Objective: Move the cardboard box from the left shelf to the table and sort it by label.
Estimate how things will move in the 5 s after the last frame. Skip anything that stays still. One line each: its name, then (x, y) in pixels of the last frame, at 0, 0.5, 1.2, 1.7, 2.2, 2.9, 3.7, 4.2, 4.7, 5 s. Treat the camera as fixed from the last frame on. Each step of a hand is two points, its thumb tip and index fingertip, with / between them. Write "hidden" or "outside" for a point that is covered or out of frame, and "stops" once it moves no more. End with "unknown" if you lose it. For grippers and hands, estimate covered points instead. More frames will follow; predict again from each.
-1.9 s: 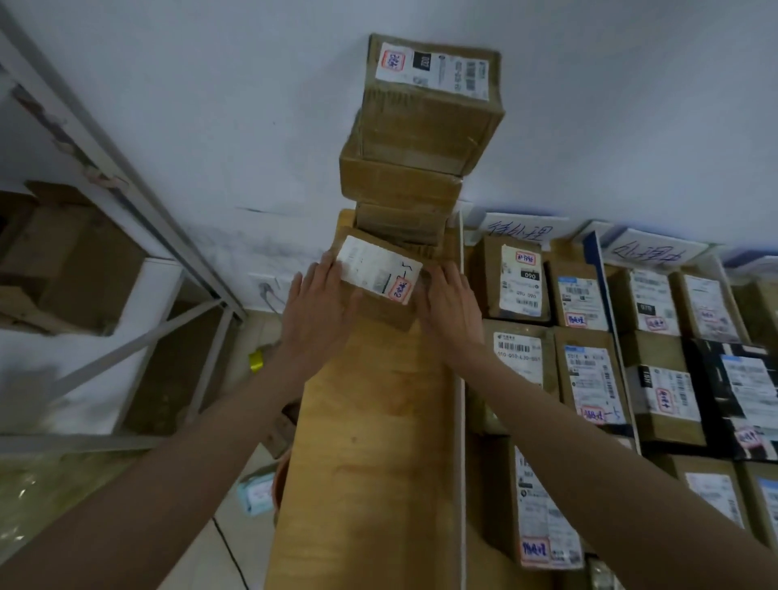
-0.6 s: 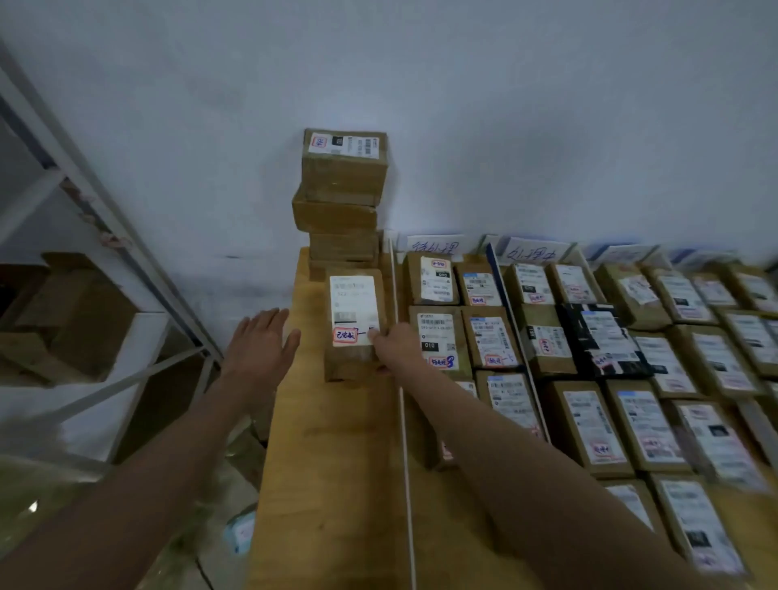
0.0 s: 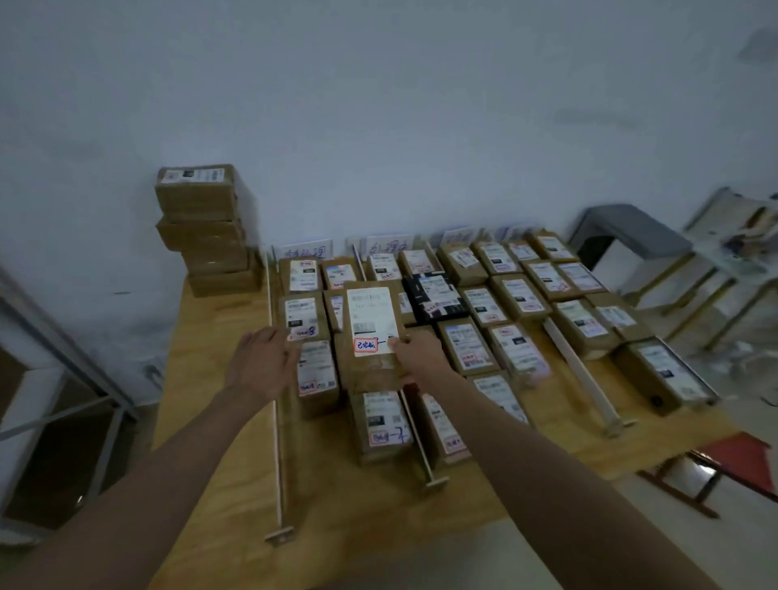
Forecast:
cardboard box with white label marked -5: (371, 332) (535, 386) (613, 356) (583, 337) (559, 330) (558, 336) stops
left hand: (296, 343)/(287, 332) (469, 376)/(453, 359) (545, 346)/(530, 337) (541, 343)/(524, 333) (541, 348)/(522, 340) (536, 365)/(518, 344) (534, 364)/(517, 344) (533, 312)/(513, 300) (480, 299)/(452, 292) (390, 370)/(359, 354)
right hand: (392, 339)/(397, 349) (561, 400)/(566, 396) (640, 364)/(638, 374) (607, 339)/(604, 346) (579, 332)/(582, 342) (568, 359)/(572, 324) (570, 356)/(577, 323) (585, 297)/(581, 290) (540, 268)/(529, 257) (466, 325)/(456, 304)

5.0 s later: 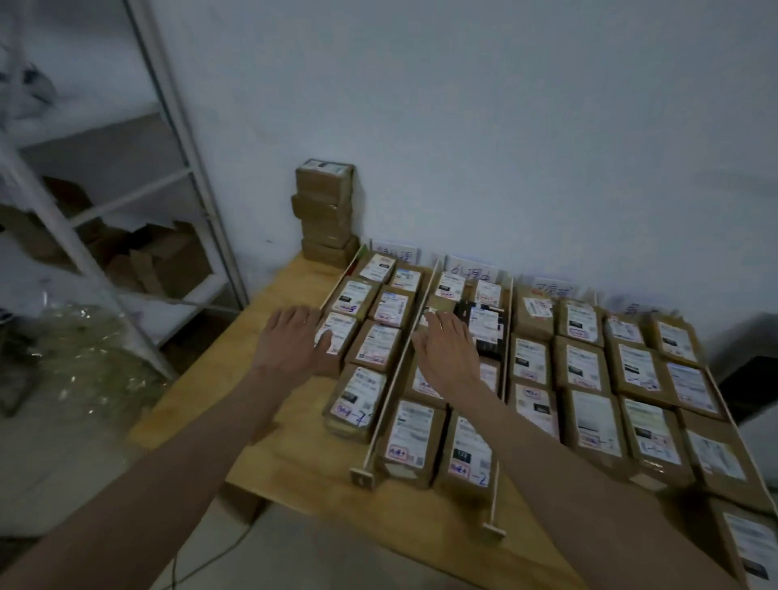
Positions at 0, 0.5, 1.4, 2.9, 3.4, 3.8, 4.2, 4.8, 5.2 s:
cardboard box with white 032 label: (325, 178) (325, 178) (325, 178) (292, 201) (291, 225) (324, 260) (363, 344) (466, 434) (542, 455)
left hand: (327, 331)/(318, 311) (223, 311)/(216, 298) (251, 214)/(249, 205) (281, 183)/(284, 191) (283, 214)/(285, 216) (317, 249)/(316, 254) (357, 329)/(351, 334) (457, 413)/(445, 417) (527, 436)/(513, 440)
right hand: (417, 330)/(429, 313) (305, 307)/(320, 294) (312, 219)/(326, 218) (319, 187)/(319, 191) (326, 217)/(341, 220) (373, 275)/(394, 271) (435, 393)/(457, 383) (563, 515)/(594, 501) (658, 523)/(686, 514)

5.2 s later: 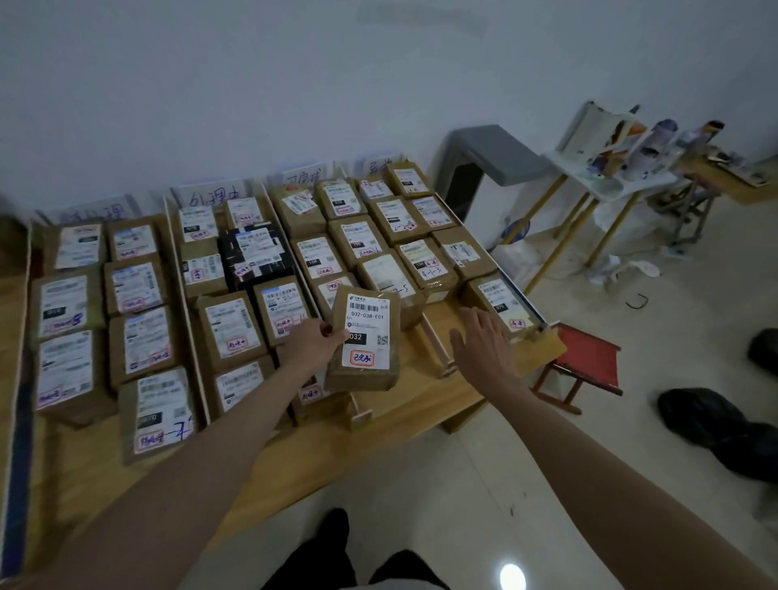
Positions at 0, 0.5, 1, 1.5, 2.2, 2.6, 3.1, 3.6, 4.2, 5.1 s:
cardboard box with white 032 label: (365, 337) (415, 354) (411, 355) (408, 350) (407, 340) stops
left hand: (347, 329)/(339, 340) (400, 351)/(393, 360) (400, 356)/(386, 363) (405, 353)/(378, 348) (420, 356)/(389, 324) (421, 352)/(381, 322) (419, 343)/(381, 319) (289, 326)/(248, 305) outside outside
right hand: (454, 327)/(464, 308) (480, 328)/(481, 313) (474, 347)/(468, 333) (465, 350)/(457, 333) (466, 348)/(455, 332) (469, 346)/(457, 330) (469, 334)/(457, 318) (366, 280)/(356, 261) (90, 393)/(96, 350) outside

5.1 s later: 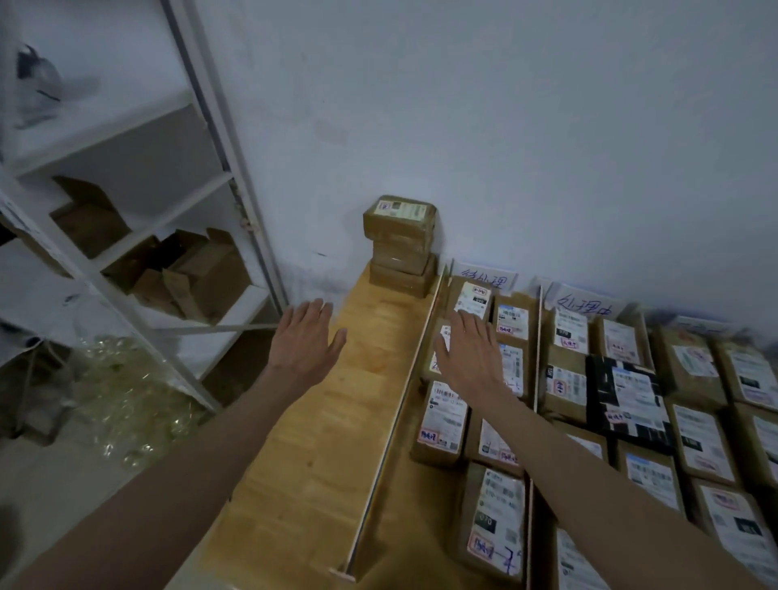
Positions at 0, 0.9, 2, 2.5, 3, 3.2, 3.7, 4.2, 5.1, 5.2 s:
cardboard box with yellowish label: (400, 220) (399, 215) (391, 303) (418, 336) (551, 445) (626, 533) outside outside outside outside
left hand: (344, 327)/(328, 303) (369, 212)/(363, 207) (380, 287)/(370, 294) (407, 320)/(391, 332) (547, 430)/(523, 440) (625, 521)/(595, 536) outside outside outside outside
right hand: (441, 333)/(451, 314) (420, 219)/(431, 225) (425, 269)/(432, 267) (489, 348)/(500, 340) (690, 528)/(707, 508) outside outside outside outside outside

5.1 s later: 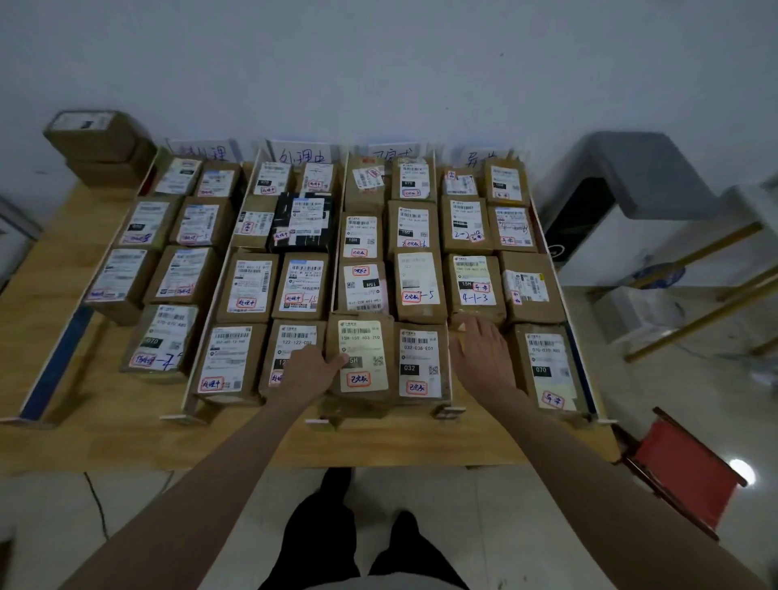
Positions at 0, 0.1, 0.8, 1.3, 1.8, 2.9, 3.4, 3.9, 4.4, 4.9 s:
left hand: (345, 353)/(328, 369) (346, 353)/(331, 365) (366, 382)/(346, 340) (365, 381)/(346, 337) (363, 376)/(343, 331) outside outside outside outside outside
right hand: (457, 335)/(459, 322) (457, 332)/(460, 317) (445, 329)/(451, 318) (424, 361)/(445, 329) (422, 347)/(443, 317) (27, 305)/(57, 270) outside/(24, 214) (25, 183)/(51, 167) (22, 155)/(53, 149) (52, 119)/(71, 120)

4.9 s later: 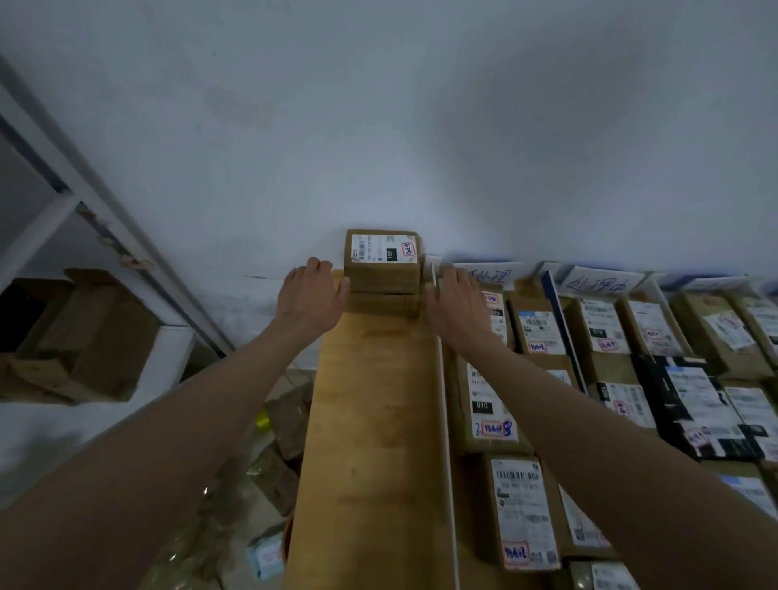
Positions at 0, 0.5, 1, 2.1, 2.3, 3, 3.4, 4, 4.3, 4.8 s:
cardboard box with white 180 label: (383, 258) (383, 257) (386, 295) (464, 408) (505, 471) outside outside outside outside outside
taped cardboard box marked -7: (602, 577) (602, 577) (602, 577) (602, 577) (602, 577) (602, 577) (602, 577) (602, 577) outside outside
left hand: (344, 275)/(326, 266) (361, 258)/(349, 266) (365, 271)/(346, 273) (358, 410)/(334, 368) (389, 485)/(362, 428) outside outside outside outside outside
right hand: (432, 282)/(438, 276) (412, 257)/(414, 260) (412, 312)/(414, 322) (495, 424)/(490, 438) (544, 497)/(537, 504) outside outside outside outside outside

